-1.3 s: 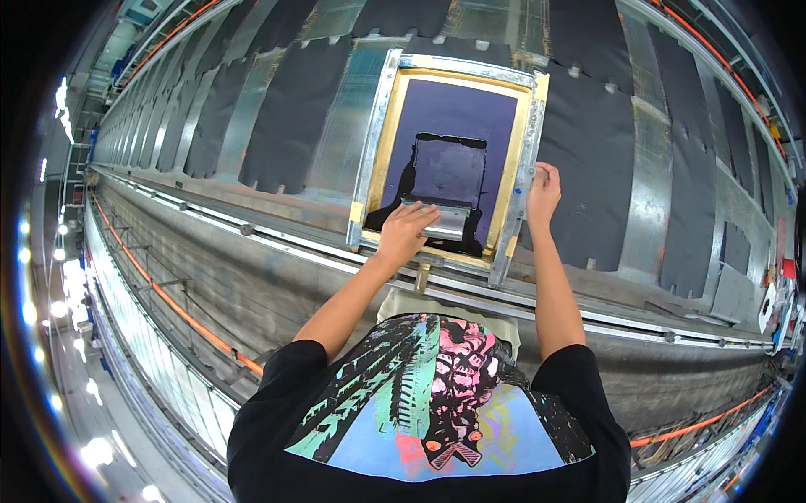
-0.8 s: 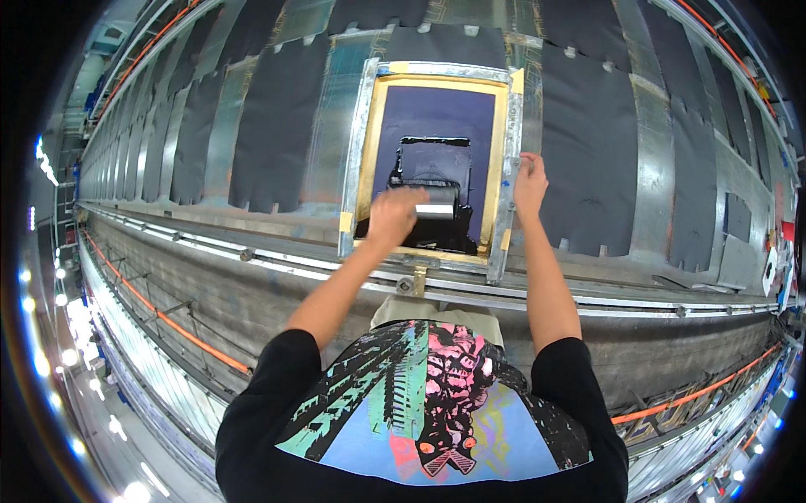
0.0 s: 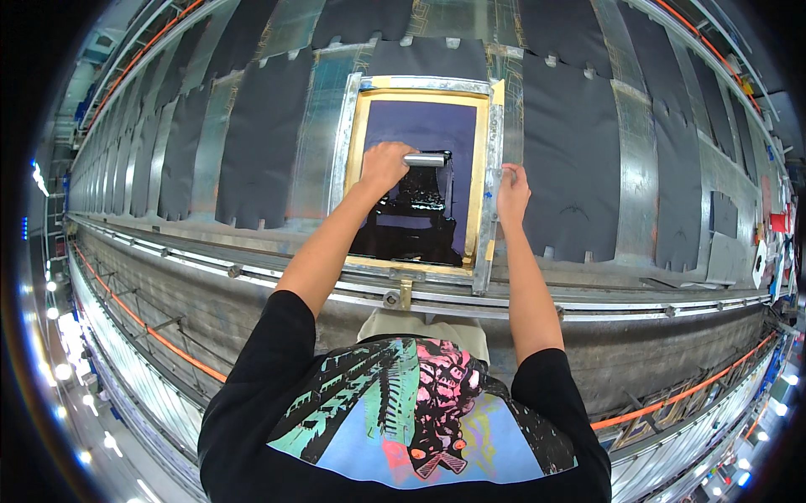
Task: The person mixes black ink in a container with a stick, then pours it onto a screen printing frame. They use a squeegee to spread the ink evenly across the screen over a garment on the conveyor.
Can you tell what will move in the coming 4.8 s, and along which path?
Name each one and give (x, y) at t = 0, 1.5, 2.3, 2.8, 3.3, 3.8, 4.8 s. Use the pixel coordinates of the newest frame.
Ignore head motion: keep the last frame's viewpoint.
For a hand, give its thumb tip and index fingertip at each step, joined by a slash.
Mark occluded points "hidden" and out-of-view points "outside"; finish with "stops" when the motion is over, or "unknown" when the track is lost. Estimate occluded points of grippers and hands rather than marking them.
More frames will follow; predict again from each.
metal screen printing frame with purple mesh: (417, 179) (406, 171) (400, 173) (422, 176) (414, 179) stops
metal-handled squeegee: (414, 160) (392, 240) (391, 184) (416, 224) (408, 246) (391, 247) (408, 160)
left hand: (402, 165)/(416, 156) (382, 250)/(397, 233) (382, 184)/(395, 174) (404, 229)/(420, 220) (394, 260)/(408, 239) (378, 257)/(392, 241) (395, 163)/(408, 157)
right hand: (510, 170)/(507, 168) (496, 160)/(494, 158) (496, 165)/(494, 162) (515, 163)/(514, 160) (511, 170)/(509, 167) (499, 167)/(496, 165) (502, 168)/(501, 166)

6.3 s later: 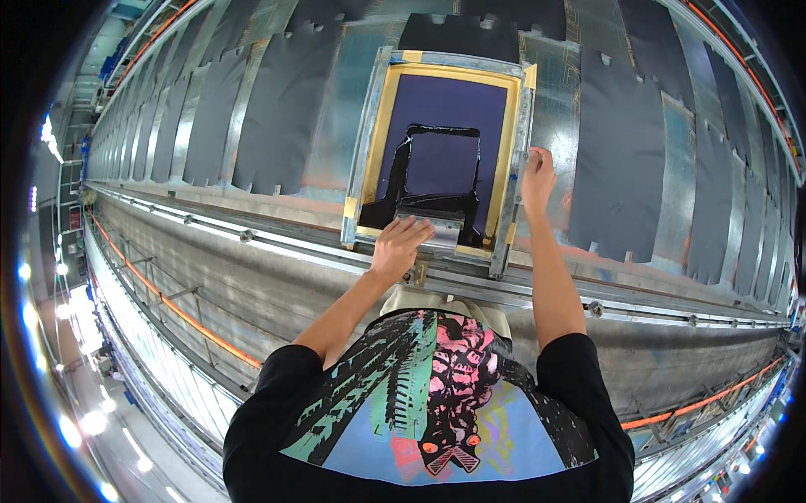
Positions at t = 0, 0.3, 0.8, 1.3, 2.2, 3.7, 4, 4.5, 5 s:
metal screen printing frame with purple mesh: (442, 156) (441, 150) (447, 155) (471, 161) (445, 155) (459, 164) (462, 151) (448, 132) (465, 123)
metal-handled squeegee: (428, 230) (438, 135) (440, 170) (467, 210) (431, 218) (455, 208) (446, 225) (428, 200) (466, 115)
left hand: (413, 238)/(431, 225) (421, 139)/(438, 130) (427, 166)/(442, 159) (454, 212)/(469, 204) (416, 229)/(432, 213) (444, 206)/(457, 202) (430, 236)/(453, 217) (415, 215)/(434, 193) (448, 114)/(465, 109)
right hand: (535, 152)/(533, 150) (532, 149)/(530, 148) (542, 156)/(539, 153) (568, 160)/(565, 157) (538, 159)/(535, 157) (555, 163)/(551, 161) (575, 151)/(571, 149) (555, 138)/(552, 138) (565, 123)/(562, 123)

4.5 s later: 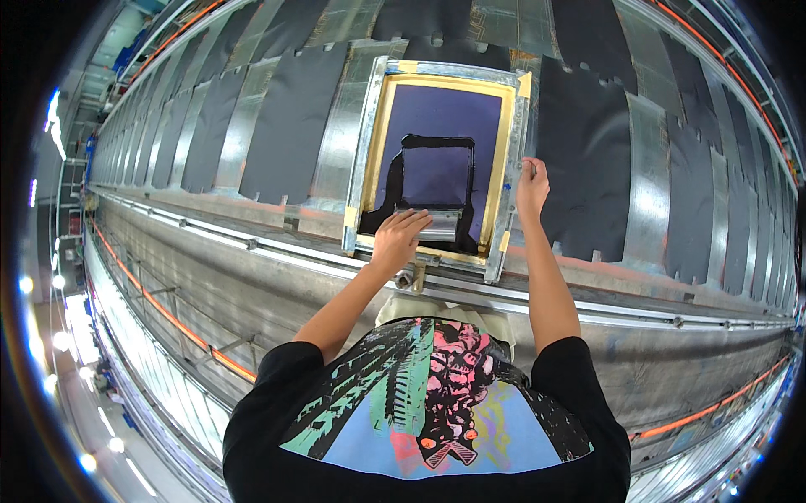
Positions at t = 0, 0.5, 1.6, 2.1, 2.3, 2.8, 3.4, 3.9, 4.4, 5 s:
metal screen printing frame with purple mesh: (440, 163) (454, 152) (464, 178) (432, 181) (427, 181) (433, 179) (435, 180) (441, 182) (453, 190) (420, 183)
metal-handled squeegee: (427, 224) (453, 149) (463, 222) (426, 237) (416, 237) (425, 223) (428, 223) (440, 200) (447, 250) (407, 246)
left hand: (417, 237)/(431, 218) (439, 149)/(453, 143) (447, 222)/(460, 216) (414, 249)/(428, 231) (406, 250)/(419, 231) (413, 228)/(426, 219) (415, 225)/(428, 217) (426, 202)/(439, 194) (436, 263)/(449, 245) (396, 259)/(409, 243)
right hand: (530, 162)/(528, 161) (539, 146)/(537, 145) (547, 170)/(546, 169) (520, 176)/(517, 174) (509, 180)/(507, 178) (516, 169)/(514, 168) (520, 173)/(517, 172) (522, 172)/(520, 170) (539, 180)/(538, 178) (502, 175)/(500, 173)

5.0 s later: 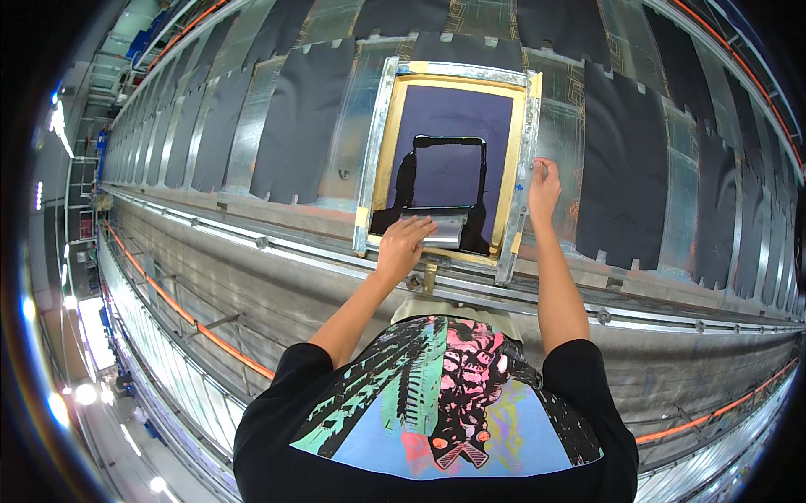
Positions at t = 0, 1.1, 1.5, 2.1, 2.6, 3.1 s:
metal screen printing frame with purple mesh: (451, 163) (460, 169) (471, 182) (439, 167) (457, 159) (462, 172)
metal-handled squeegee: (432, 229) (456, 143) (466, 231) (425, 233) (438, 241) (459, 162)
left hand: (418, 242)/(434, 225) (440, 147)/(456, 139) (451, 234)/(466, 228) (409, 243)/(425, 229) (423, 252)/(441, 237) (445, 160)/(460, 153)
right hand: (539, 163)/(537, 162) (552, 167)/(551, 164) (566, 180)/(565, 178) (539, 175)/(537, 171) (554, 159)/(551, 158) (556, 172)/(553, 169)

